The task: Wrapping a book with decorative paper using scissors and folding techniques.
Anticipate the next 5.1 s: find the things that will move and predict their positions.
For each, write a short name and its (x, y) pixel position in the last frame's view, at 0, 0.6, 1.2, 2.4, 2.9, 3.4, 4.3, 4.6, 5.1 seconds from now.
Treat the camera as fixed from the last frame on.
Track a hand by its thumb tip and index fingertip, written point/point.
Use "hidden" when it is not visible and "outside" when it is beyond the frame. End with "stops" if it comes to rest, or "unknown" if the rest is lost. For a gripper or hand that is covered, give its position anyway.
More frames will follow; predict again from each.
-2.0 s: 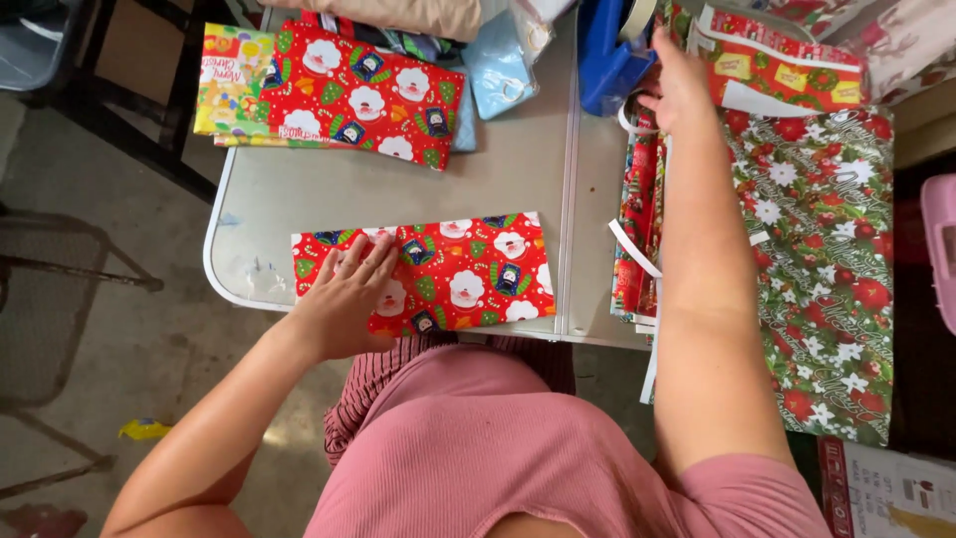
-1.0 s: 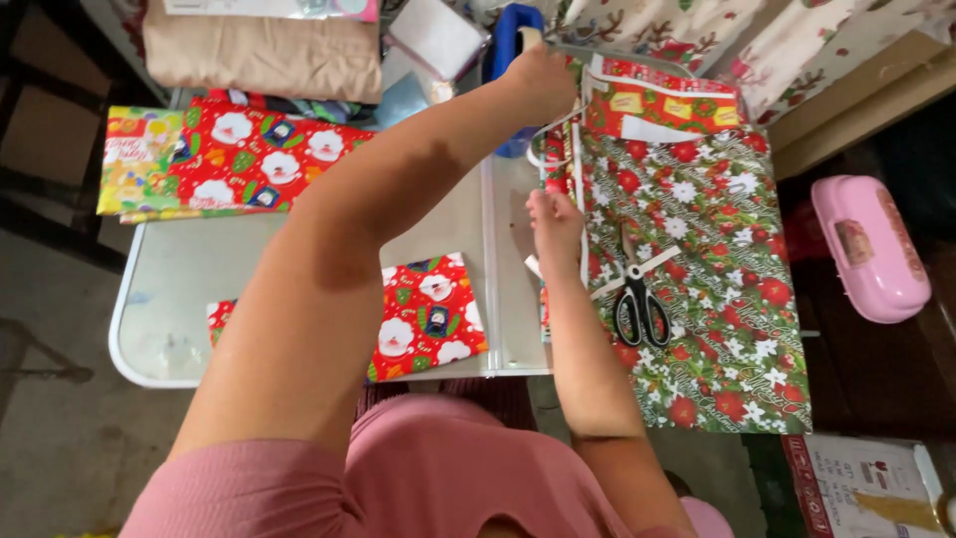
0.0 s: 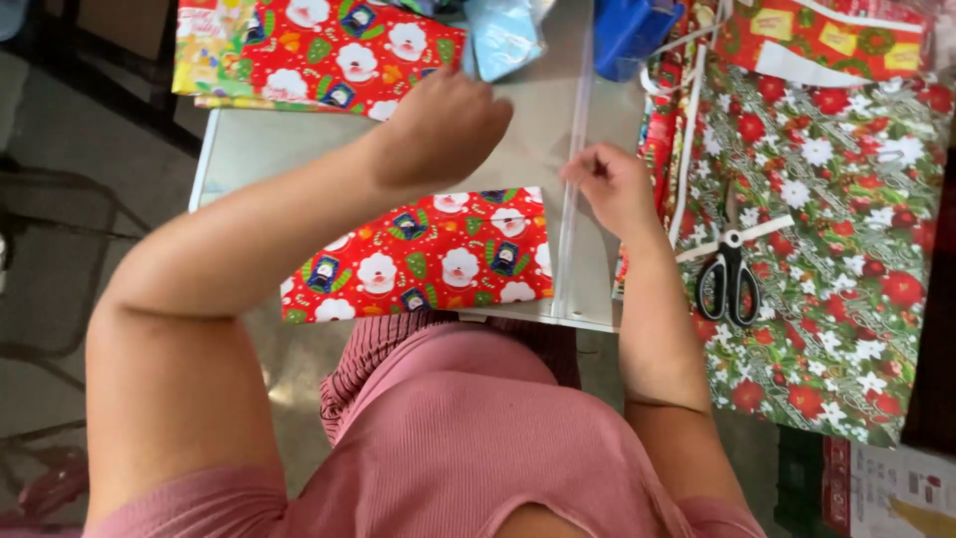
book wrapped in red Santa paper: (418, 257) (418, 257) (418, 257) (418, 257) (418, 257) (418, 257) (425, 261) (441, 267) (512, 211)
strip of clear tape: (538, 149) (462, 223) (476, 224) (481, 225) (465, 228) (465, 226) hidden hidden hidden
left hand: (482, 119)/(481, 128) (420, 222)/(421, 200) (440, 224)/(433, 214) (437, 228)/(427, 212) (434, 228)/(424, 214) (436, 228)/(422, 216) (392, 292)/(382, 201) (409, 265)/(403, 233) (482, 214)/(489, 154)
right hand: (561, 168)/(570, 167) (505, 212)/(497, 190) (514, 222)/(516, 200) (520, 229)/(535, 204) (485, 224)/(484, 216) (464, 228)/(485, 216) (533, 234)/(539, 233) (528, 333)/(521, 322) (574, 243)/(555, 242)

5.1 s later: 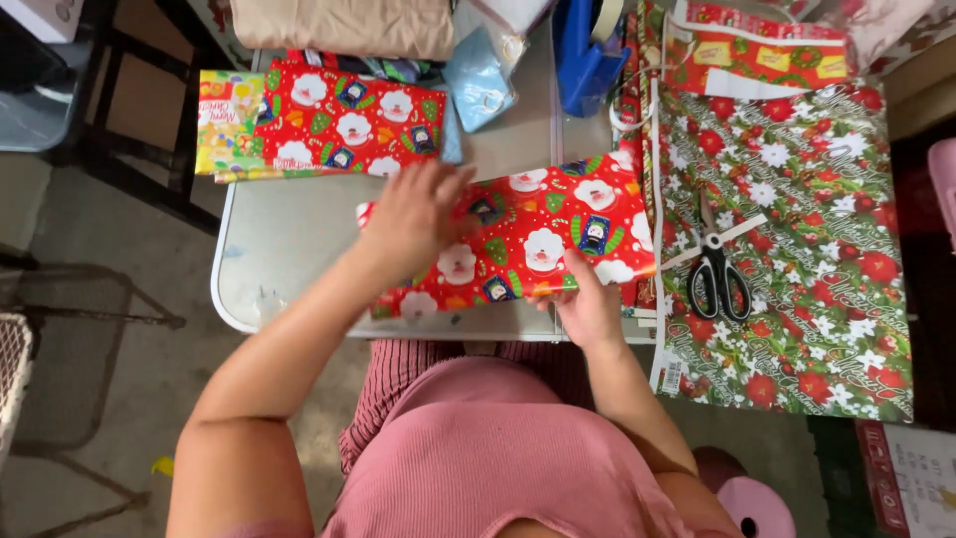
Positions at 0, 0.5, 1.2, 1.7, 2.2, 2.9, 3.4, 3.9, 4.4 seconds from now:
book wrapped in red Santa paper: (508, 239) (577, 242) (496, 237) (491, 237) (494, 220) stops
left hand: (481, 237)/(480, 184) (489, 247)/(508, 229) (458, 304)/(485, 287) (472, 343)/(494, 323) (461, 324)/(475, 311) (455, 320)/(450, 319) (462, 322)/(445, 314) (458, 316)/(438, 317) (470, 314)/(471, 307)
right hand: (567, 254)/(550, 257) (573, 281)/(605, 229) (555, 282)/(532, 275) (545, 341)/(512, 309) (538, 316)/(528, 309) (540, 322)/(545, 319) (538, 313)/(555, 318) stops

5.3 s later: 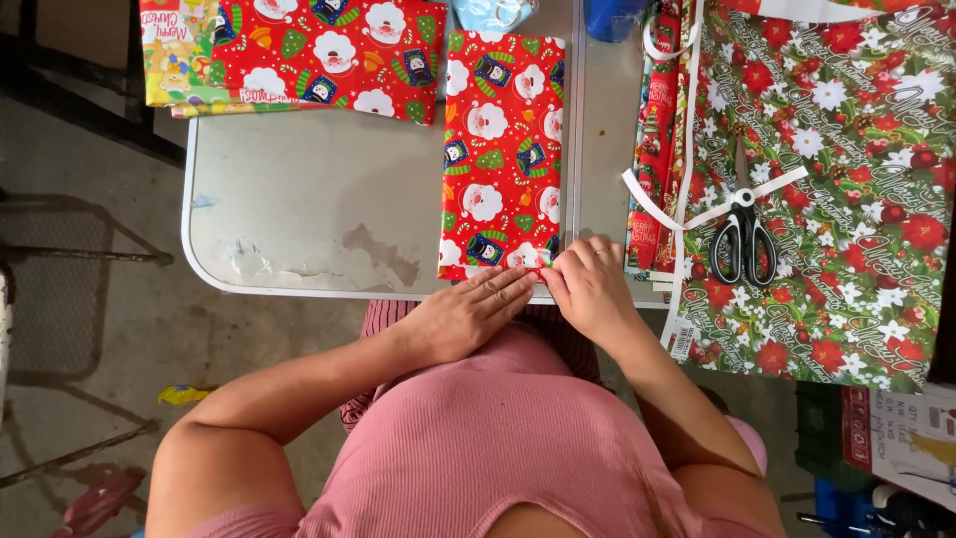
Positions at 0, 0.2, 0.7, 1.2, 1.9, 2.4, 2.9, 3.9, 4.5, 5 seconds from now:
left hand: (510, 315)/(531, 289) (513, 294)/(520, 262) (518, 277)/(502, 270) (517, 275)/(495, 267) (479, 272)/(438, 267) (507, 315)/(521, 297) (500, 313)/(517, 294) (481, 281)/(479, 272) (482, 261)/(476, 261) (473, 259)/(462, 258)
right hand: (543, 274)/(563, 279) (543, 279)/(560, 279) (537, 280)/(559, 277) (534, 278)/(562, 280) (534, 276)/(563, 282) (535, 277)/(563, 278) (537, 276)/(565, 269) (540, 279)/(541, 270) (543, 266)/(552, 262) (543, 257)/(555, 263)

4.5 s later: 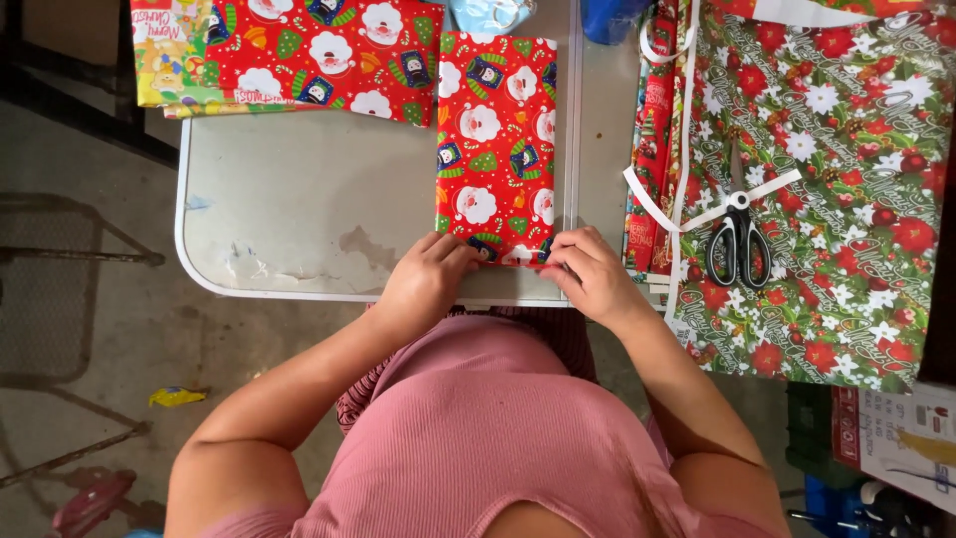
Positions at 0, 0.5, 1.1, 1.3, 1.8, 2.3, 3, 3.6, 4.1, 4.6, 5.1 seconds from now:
strip of clear tape: hidden hidden hidden hidden hidden hidden hidden hidden hidden outside (593, 61)
left hand: (480, 263)/(474, 263) (471, 260)/(460, 259) (461, 256)/(445, 256) (459, 258)/(442, 257) (460, 258)/(440, 247) (507, 311)/(522, 268) (492, 299)/(520, 268) (489, 298)/(518, 267) (467, 296)/(496, 260) (474, 297)/(496, 260) (478, 319)/(493, 263)
right hand: (541, 268)/(550, 263) (541, 258)/(553, 264) (535, 258)/(556, 265) (535, 257)/(555, 264) (534, 259)/(556, 262) (536, 258)/(547, 244) (549, 266)/(554, 233) (539, 256)/(547, 229) (634, 69)/(636, 70) outside (593, 68)/(589, 87)

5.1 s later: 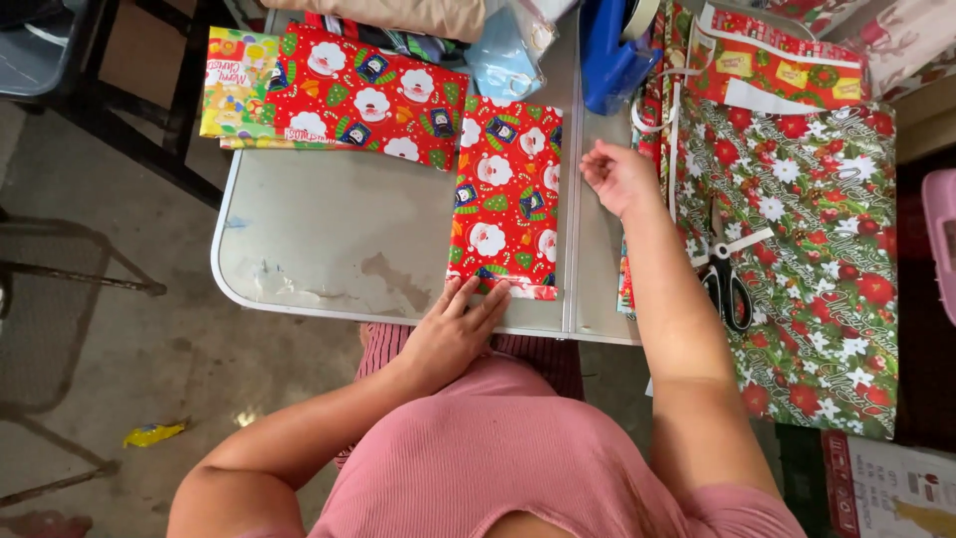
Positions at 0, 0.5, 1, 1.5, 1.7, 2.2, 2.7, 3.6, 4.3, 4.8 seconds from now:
strip of clear tape: (597, 131) (596, 128) (581, 167) (515, 292) (515, 292) (509, 292) (507, 289) (502, 284) stops
left hand: (489, 351)/(507, 297) (489, 350)/(506, 299) (494, 351)/(508, 295) (515, 322)/(497, 292) (508, 292)/(496, 295) (492, 286)/(480, 290) (494, 298)/(473, 277) (474, 279)/(461, 264) (473, 285)/(452, 277) (473, 283)/(458, 276)
right hand: (597, 137)/(594, 152) (586, 133)/(586, 146) (585, 166)/(584, 185) (523, 300)/(538, 307) (526, 296)/(543, 307) (529, 297)/(545, 304) (544, 296)/(558, 306) (527, 285)/(550, 297) (522, 285)/(551, 294) (520, 289)/(555, 296)

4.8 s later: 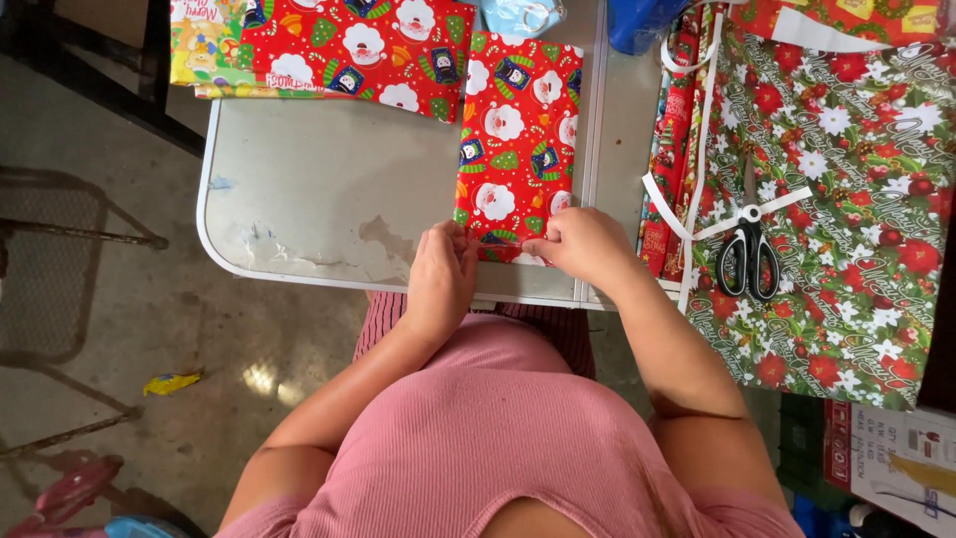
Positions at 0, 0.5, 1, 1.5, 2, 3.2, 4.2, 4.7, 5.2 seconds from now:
book wrapped in red Santa paper: (518, 148) (518, 148) (518, 148) (518, 148) (518, 148) (519, 155) (527, 164) (533, 187) (537, 190)
left hand: (476, 243)/(460, 236) (474, 242)/(460, 234) (475, 241)/(459, 230) (474, 241)/(458, 227) (458, 260)/(452, 228) (467, 287)/(429, 228) (501, 314)/(499, 256) (514, 299)/(518, 287) (516, 299)/(516, 290)
right hand: (527, 251)/(564, 258) (544, 252)/(592, 261) (553, 251)/(542, 246) (552, 256)/(507, 245) (533, 248)/(486, 244) (571, 249)/(554, 207) (595, 267)/(596, 239) (613, 287)/(602, 258) (589, 311)/(589, 270)

